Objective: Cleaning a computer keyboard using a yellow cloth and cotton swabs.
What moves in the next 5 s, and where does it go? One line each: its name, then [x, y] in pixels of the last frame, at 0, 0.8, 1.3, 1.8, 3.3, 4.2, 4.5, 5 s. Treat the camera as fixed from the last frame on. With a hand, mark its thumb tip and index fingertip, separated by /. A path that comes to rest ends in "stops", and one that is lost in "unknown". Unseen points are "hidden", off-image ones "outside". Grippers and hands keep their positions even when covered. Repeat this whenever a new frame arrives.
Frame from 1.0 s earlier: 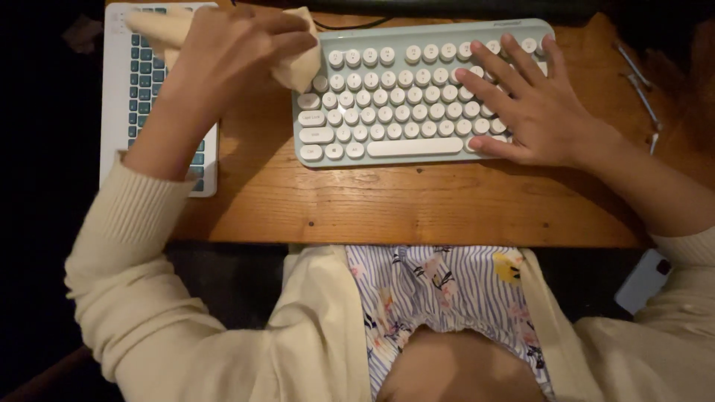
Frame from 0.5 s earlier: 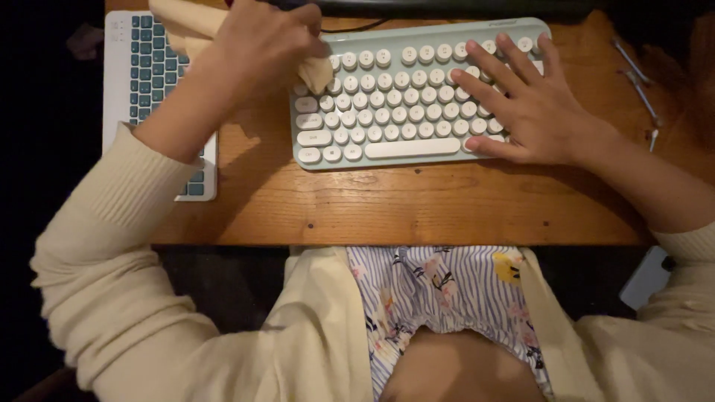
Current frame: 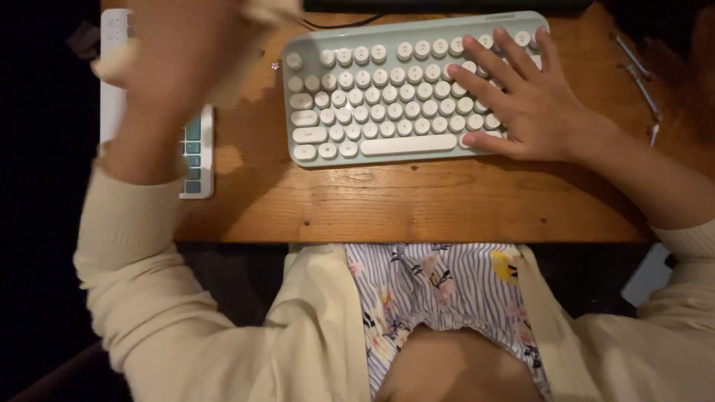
yellow cloth: [229, 56] [169, 78] [160, 91] stops
blue cotton swab: [654, 135] [654, 135] [654, 135] [646, 155] hidden hidden [509, 126] [539, 101]
left hand: [268, 55]/[250, 34] [193, 55]/[103, 26] [300, 99]/[248, 13] [210, 57]/[223, 29] [241, 59]/[268, 41] stops
right hand: [468, 139]/[455, 70] [488, 134]/[481, 67] [656, 90]/[670, 79] [629, 158]/[654, 144] [484, 122]/[457, 116] [540, 144]/[513, 131] [524, 144]/[508, 134] [548, 113]/[538, 106]

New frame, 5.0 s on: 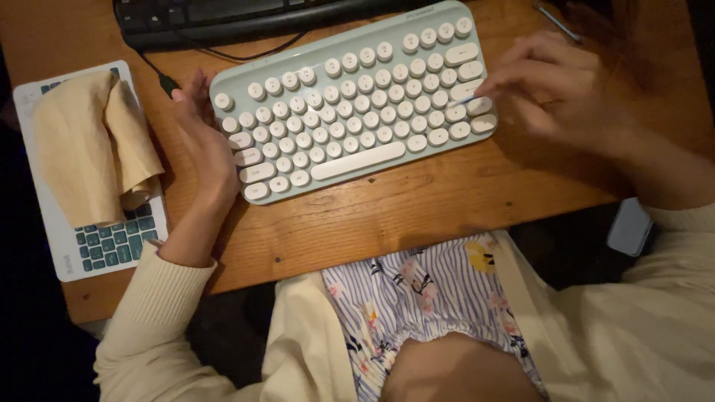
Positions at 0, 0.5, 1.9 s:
mint green keyboard with round white keys: [353, 104] [353, 104] [366, 95]
blue cotton swab: [469, 99] [474, 74] hidden
left hand: [174, 95]/[203, 70] [175, 99]/[200, 72] [135, 147]/[164, 91]
right hand: [498, 91]/[485, 87] [502, 76]/[488, 73] [574, 28]/[573, 25]

